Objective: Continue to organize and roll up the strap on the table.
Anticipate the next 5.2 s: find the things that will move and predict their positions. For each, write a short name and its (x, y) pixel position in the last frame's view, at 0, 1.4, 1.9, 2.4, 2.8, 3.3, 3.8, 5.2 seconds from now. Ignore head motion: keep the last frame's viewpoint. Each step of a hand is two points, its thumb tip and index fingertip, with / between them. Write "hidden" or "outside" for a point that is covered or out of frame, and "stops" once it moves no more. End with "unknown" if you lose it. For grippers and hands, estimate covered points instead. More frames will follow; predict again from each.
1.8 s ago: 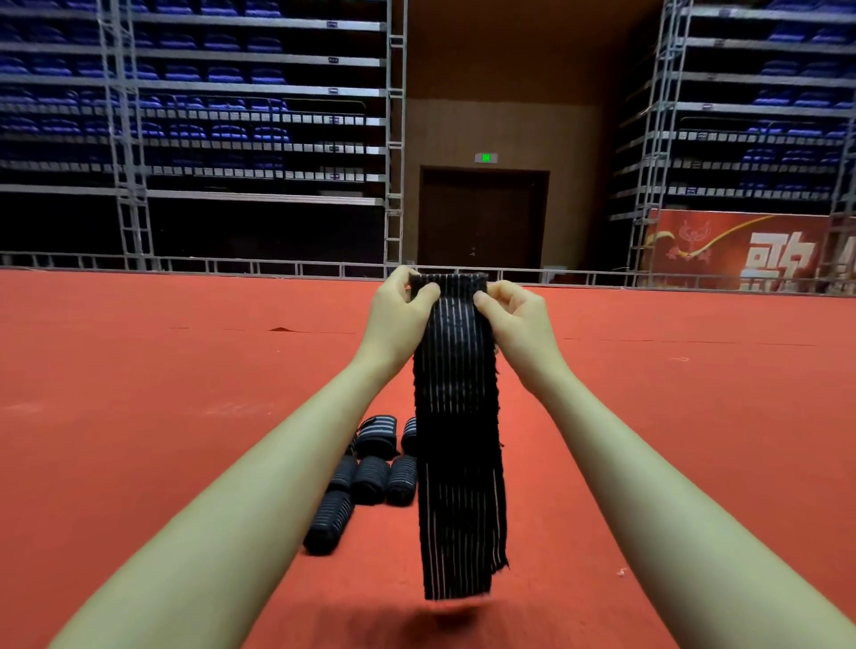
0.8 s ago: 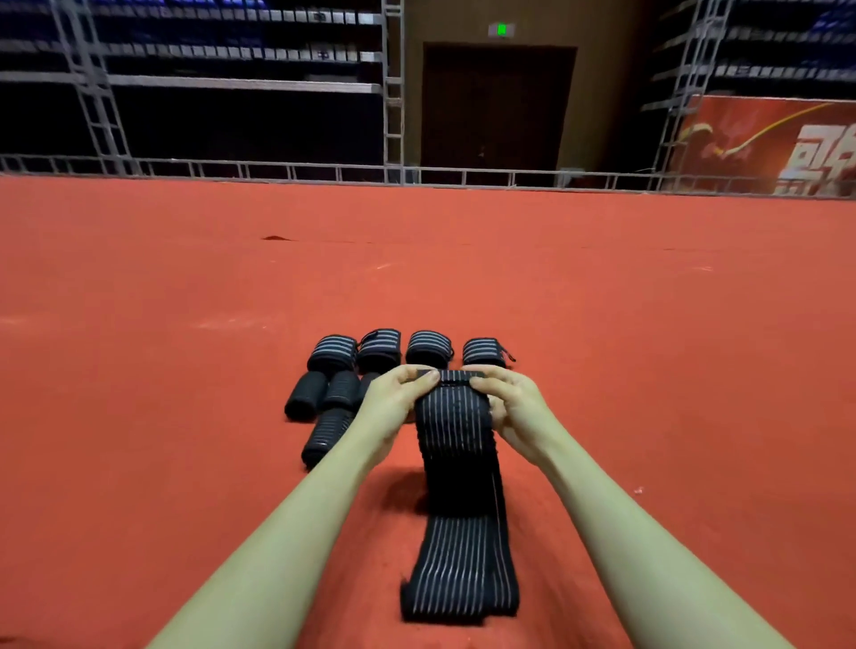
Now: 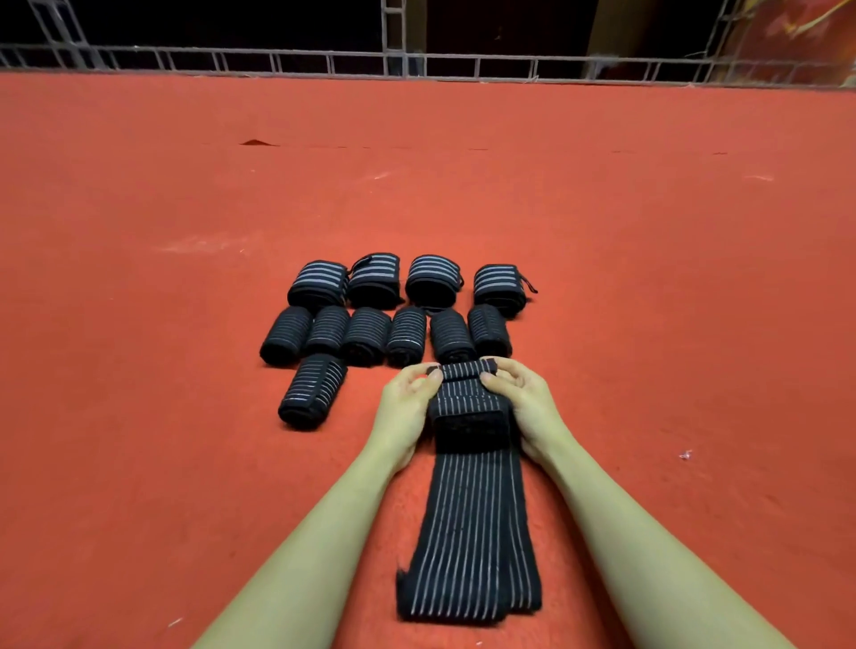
black strap with thin white stripes: (469, 475) (469, 469) (464, 473) (463, 460) (459, 437) (450, 304) (473, 281) (432, 360)
left hand: (441, 373)/(446, 364) (442, 382)/(455, 361) (448, 375)/(443, 358) (456, 372)/(440, 344) (443, 341)/(434, 329) (425, 203)/(406, 195) (434, 156)/(408, 148) (425, 273)/(414, 270)
right hand: (479, 378)/(476, 361) (474, 397)/(467, 355) (468, 388)/(465, 366) (454, 397)/(464, 370) (455, 352)/(455, 335) (429, 290)/(490, 238) (477, 243)/(499, 260) (457, 274)/(445, 274)

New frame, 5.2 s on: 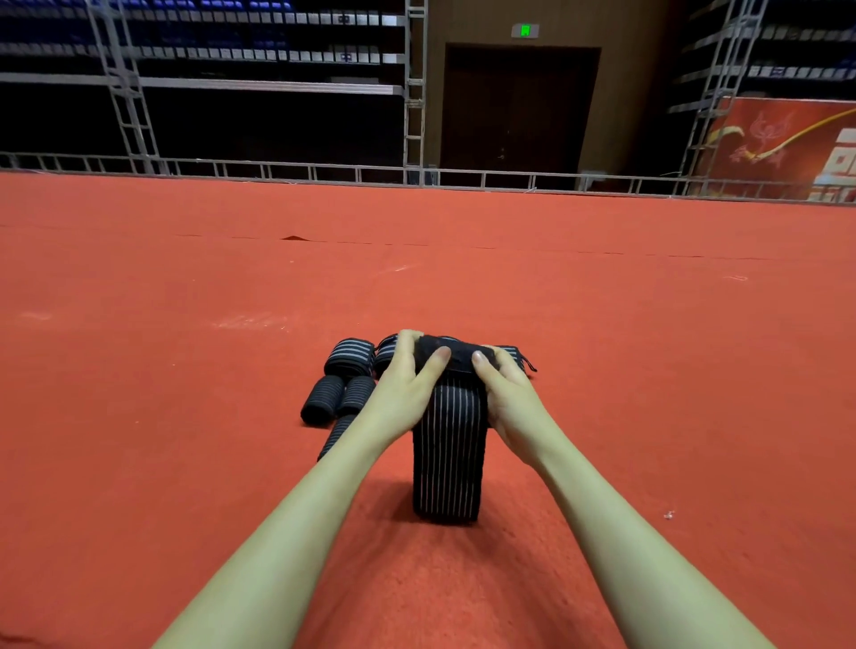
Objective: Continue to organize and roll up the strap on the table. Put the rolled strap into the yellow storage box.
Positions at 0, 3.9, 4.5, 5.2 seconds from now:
black strap with thin white stripes: (449, 415) (359, 442) (299, 411) (382, 340)
rolled black pinstriped strap: (336, 436) hidden (336, 441) (424, 344)
left hand: (446, 348)/(437, 346) (366, 426)/(355, 418) (315, 407)/(303, 402) (397, 361)/(379, 341)
right hand: (469, 349)/(460, 349) (411, 450)/(400, 439) (332, 419)/(360, 436) (413, 372)/(435, 357)

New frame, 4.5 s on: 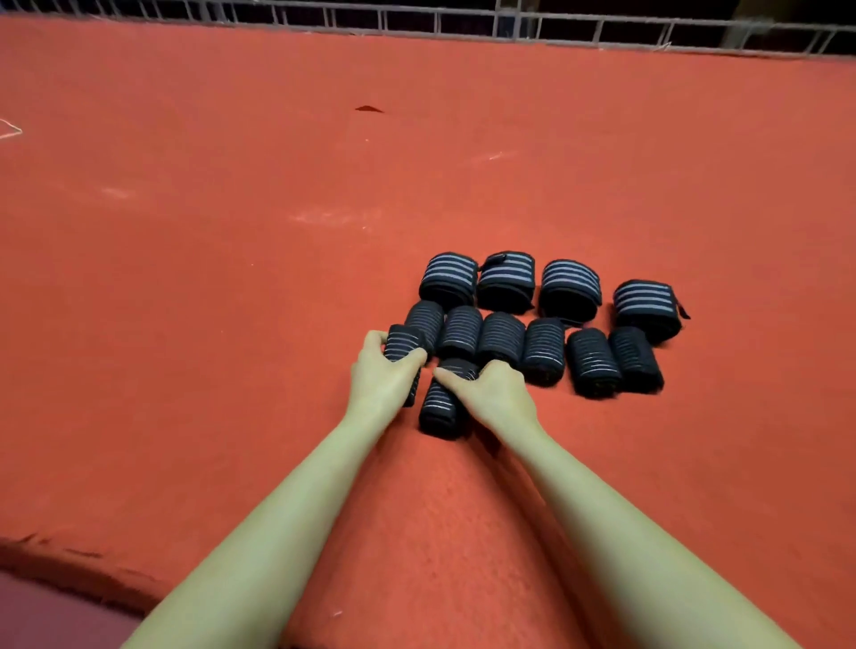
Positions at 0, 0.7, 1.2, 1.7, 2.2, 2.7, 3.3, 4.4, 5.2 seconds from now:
black strap with thin white stripes: (403, 355) (519, 316) outside outside hidden outside outside outside outside
rolled black pinstriped strap: (447, 399) (593, 332) outside outside hidden outside outside outside outside
left hand: (418, 349)/(404, 341) (545, 315)/(518, 280) outside outside unknown
right hand: (437, 364)/(468, 387) (567, 333)/(600, 314) outside outside unknown

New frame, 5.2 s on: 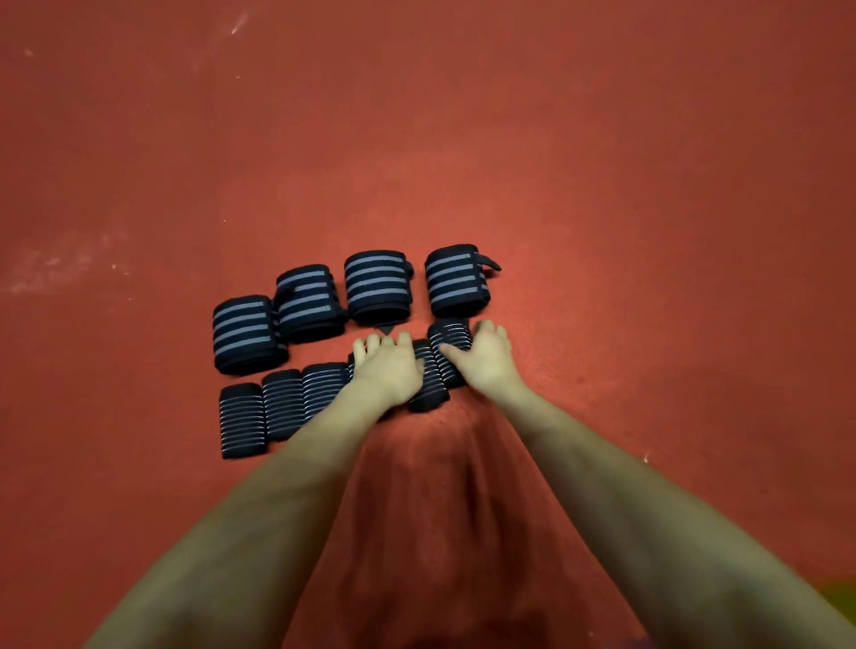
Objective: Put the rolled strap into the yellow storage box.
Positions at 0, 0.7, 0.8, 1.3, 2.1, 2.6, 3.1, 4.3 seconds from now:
rolled black pinstriped strap: (425, 377) (435, 392) (444, 394) (713, 381) outside outside outside outside
rolled black pinstriped strap: (451, 351) (471, 380) (483, 384) (774, 395) outside outside outside outside
left hand: (419, 353)/(401, 341) (444, 388)/(419, 356) (452, 393)/(434, 370) (713, 404)/(709, 371) outside outside outside outside
right hand: (442, 344)/(473, 336) (461, 387)/(476, 362) (472, 393)/(488, 365) (742, 408)/(770, 369) outside outside outside outside

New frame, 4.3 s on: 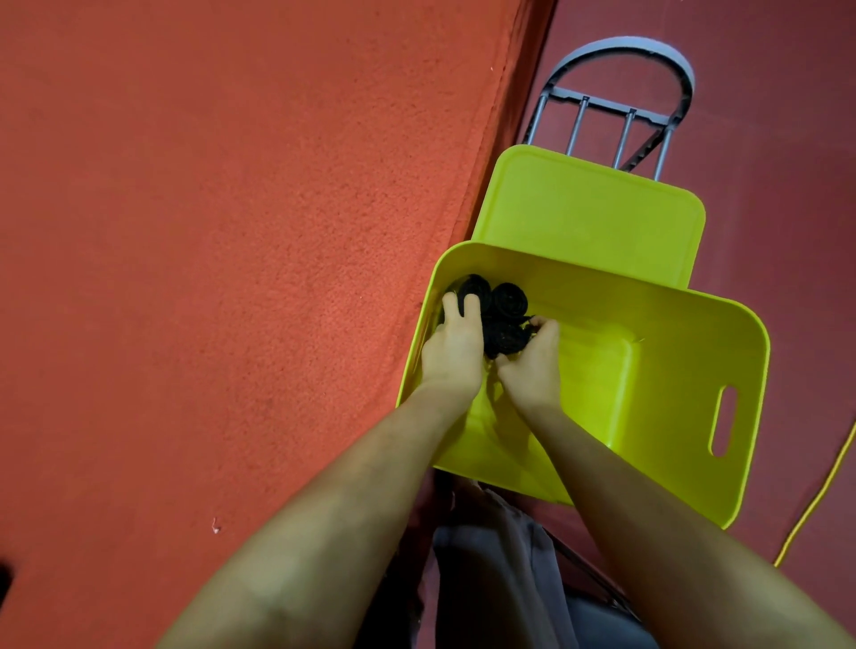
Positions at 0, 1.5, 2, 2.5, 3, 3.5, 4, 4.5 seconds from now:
rolled black pinstriped strap: outside outside outside outside (88, 576) (414, 387) (479, 385) (475, 368)
rolled black pinstriped strap: outside outside outside outside (121, 553) (462, 357) (511, 384) (504, 367)
left hand: (460, 342)/(467, 300) outside outside outside (103, 590)/(61, 508) (387, 402)/(408, 355) (469, 384)/(477, 357) (454, 373)/(458, 339)
right hand: (497, 355)/(527, 326) outside outside outside (141, 583)/(94, 555) (445, 385)/(444, 340) (501, 401)/(506, 368) (500, 383)/(509, 360)

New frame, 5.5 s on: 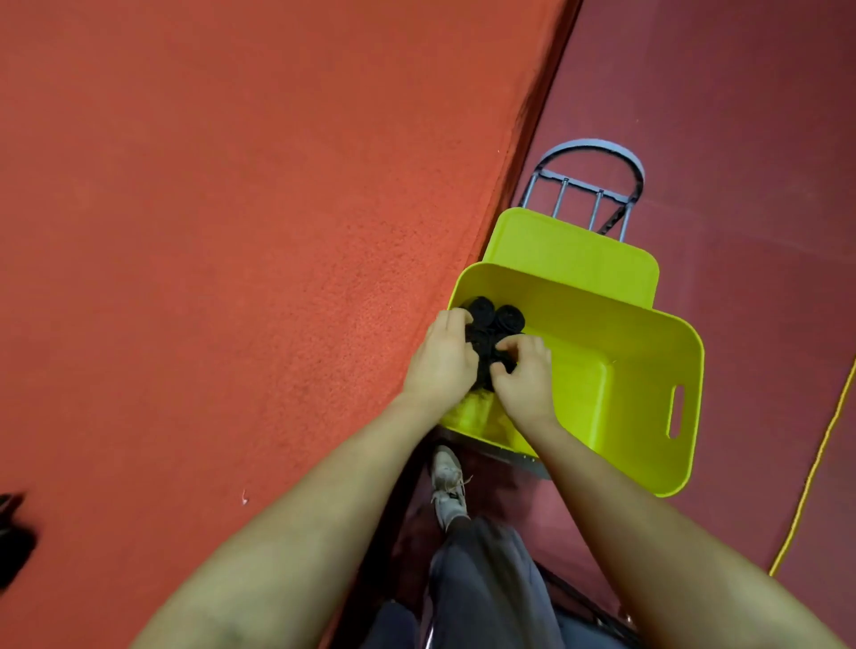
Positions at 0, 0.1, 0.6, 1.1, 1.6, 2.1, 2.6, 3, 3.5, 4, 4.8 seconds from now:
rolled black pinstriped strap: outside outside outside outside outside outside (125, 533) (355, 375) (484, 398) (476, 399) (474, 395)
rolled black pinstriped strap: outside outside outside outside outside outside (138, 514) (405, 351) (515, 391) (496, 398) (490, 400)
left hand: (466, 341)/(469, 317) (441, 333)/(440, 309) (109, 501)/(105, 479) outside outside outside (155, 549)/(131, 517) (357, 395)/(357, 356) (466, 400)/(480, 376) (456, 395)/(463, 371) (459, 387)/(467, 355)
right hand: (498, 367)/(497, 350) (482, 361)/(476, 345) (215, 448)/(190, 449) outside outside outside (151, 533)/(148, 493) (392, 360)/(412, 328) (503, 412)/(503, 378) (488, 413)/(506, 389) (486, 398)/(516, 372)

